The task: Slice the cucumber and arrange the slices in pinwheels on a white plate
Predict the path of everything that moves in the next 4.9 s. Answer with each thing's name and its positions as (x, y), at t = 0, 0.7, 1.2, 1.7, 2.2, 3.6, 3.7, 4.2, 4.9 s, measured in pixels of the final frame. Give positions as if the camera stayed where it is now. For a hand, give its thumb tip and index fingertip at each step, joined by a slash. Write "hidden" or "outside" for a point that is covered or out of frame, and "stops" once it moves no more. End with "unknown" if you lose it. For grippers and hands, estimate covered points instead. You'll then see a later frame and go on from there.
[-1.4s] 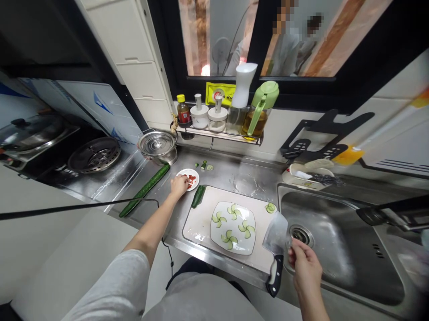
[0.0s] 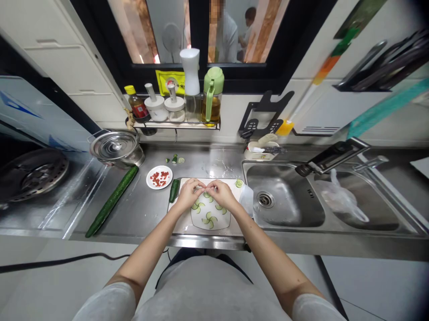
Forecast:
small red chili piece: hidden hidden hidden hidden hidden hidden hidden (150, 176) (187, 184)
left hand: (204, 188)/(206, 187) (207, 189)/(208, 188) (206, 192)/(206, 190) (209, 192)/(207, 192) (204, 190)/(204, 189) (149, 176)/(152, 174) (150, 176)/(153, 175) (150, 176)/(148, 178) (188, 184)/(186, 184)
right hand: (208, 189)/(207, 189) (211, 189)/(210, 190) (212, 193)/(212, 195) (212, 193)/(212, 195) (215, 190)/(215, 191) (229, 203)/(229, 204) (230, 203)/(229, 204) (228, 203)/(228, 205) (225, 203)/(224, 205)

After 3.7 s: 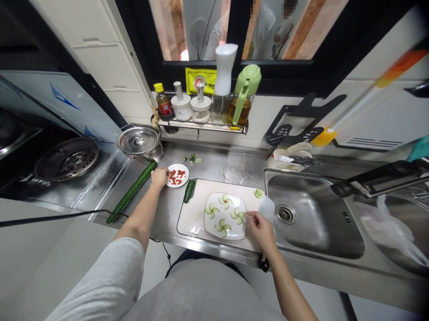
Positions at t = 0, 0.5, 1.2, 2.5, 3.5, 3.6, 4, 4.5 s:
small red chili piece: hidden (167, 174) (203, 188) (238, 215) stops
left hand: (167, 174)/(169, 173) (167, 174)/(165, 175) (204, 188)/(202, 188) (233, 212)/(232, 211) (237, 215)/(235, 214) (237, 215)/(235, 214) (234, 212)/(234, 211) (233, 210)/(233, 210)

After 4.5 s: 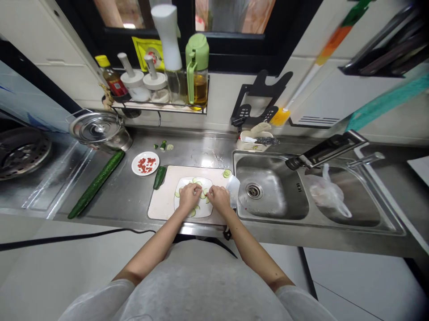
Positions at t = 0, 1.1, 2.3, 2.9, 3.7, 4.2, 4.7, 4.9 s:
small red chili piece: hidden hidden (153, 170) (188, 200) (193, 200) (192, 204) stops
left hand: (201, 189)/(201, 189) (135, 170)/(134, 170) (151, 170)/(151, 170) (185, 199)/(186, 200) (181, 200)/(183, 198) (187, 204)/(188, 204) stops
right hand: (209, 192)/(210, 194) (219, 193)/(219, 195) (218, 196)/(217, 198) (190, 202)/(189, 203) (194, 202)/(193, 204) (194, 205)/(193, 208) stops

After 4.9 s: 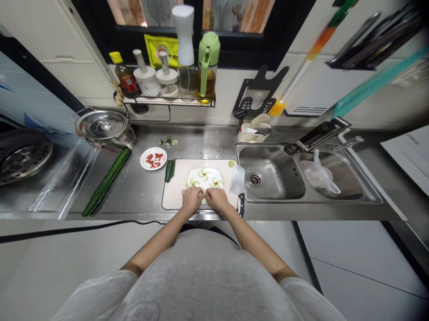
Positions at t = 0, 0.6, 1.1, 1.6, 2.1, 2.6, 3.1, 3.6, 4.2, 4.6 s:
small red chili piece: hidden hidden hidden hidden hidden hidden hidden (155, 156) (191, 179) (194, 181)
left hand: (203, 194)/(202, 194) (203, 194)/(203, 195) (202, 193)/(202, 194) (183, 179)/(183, 179) (151, 167)/(150, 166) (150, 163)/(150, 163) (157, 160)/(159, 159) (155, 158)/(156, 158) (191, 182)/(191, 180) (193, 183)/(194, 180)
right hand: (207, 193)/(208, 196) (208, 194)/(208, 196) (209, 192)/(209, 193) (216, 188)/(215, 190) (216, 184)/(215, 186) (214, 182)/(212, 184) (214, 182)/(213, 185) (217, 183)/(215, 186) (200, 180)/(199, 182) (197, 183)/(196, 185)

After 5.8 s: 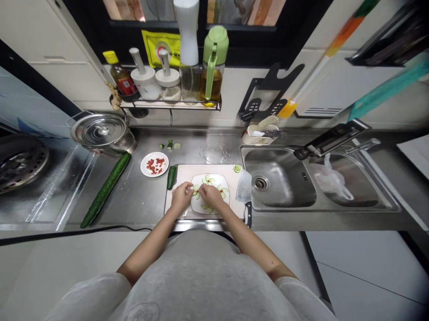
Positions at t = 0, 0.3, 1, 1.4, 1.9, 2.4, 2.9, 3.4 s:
small red chili piece: (222, 191) (222, 191) (222, 191) (222, 191) (222, 191) (222, 191) (224, 192) (230, 195)
small red chili piece: (209, 204) (209, 204) (209, 204) (209, 204) (209, 204) (209, 204) (211, 205) (214, 214)
left hand: (192, 190)/(193, 186) (195, 189)/(195, 186) (195, 190)/(196, 187) (195, 190)/(196, 187) (195, 188)/(195, 186) (189, 197)/(186, 192) (194, 204)/(194, 198) (193, 211)/(191, 202)
right hand: (201, 190)/(200, 192) (200, 189)/(200, 193) (200, 189)/(200, 192) (201, 189)/(202, 190) (203, 188)/(204, 189) (233, 199)/(232, 197) (230, 204)/(230, 202) (237, 208)/(240, 208)

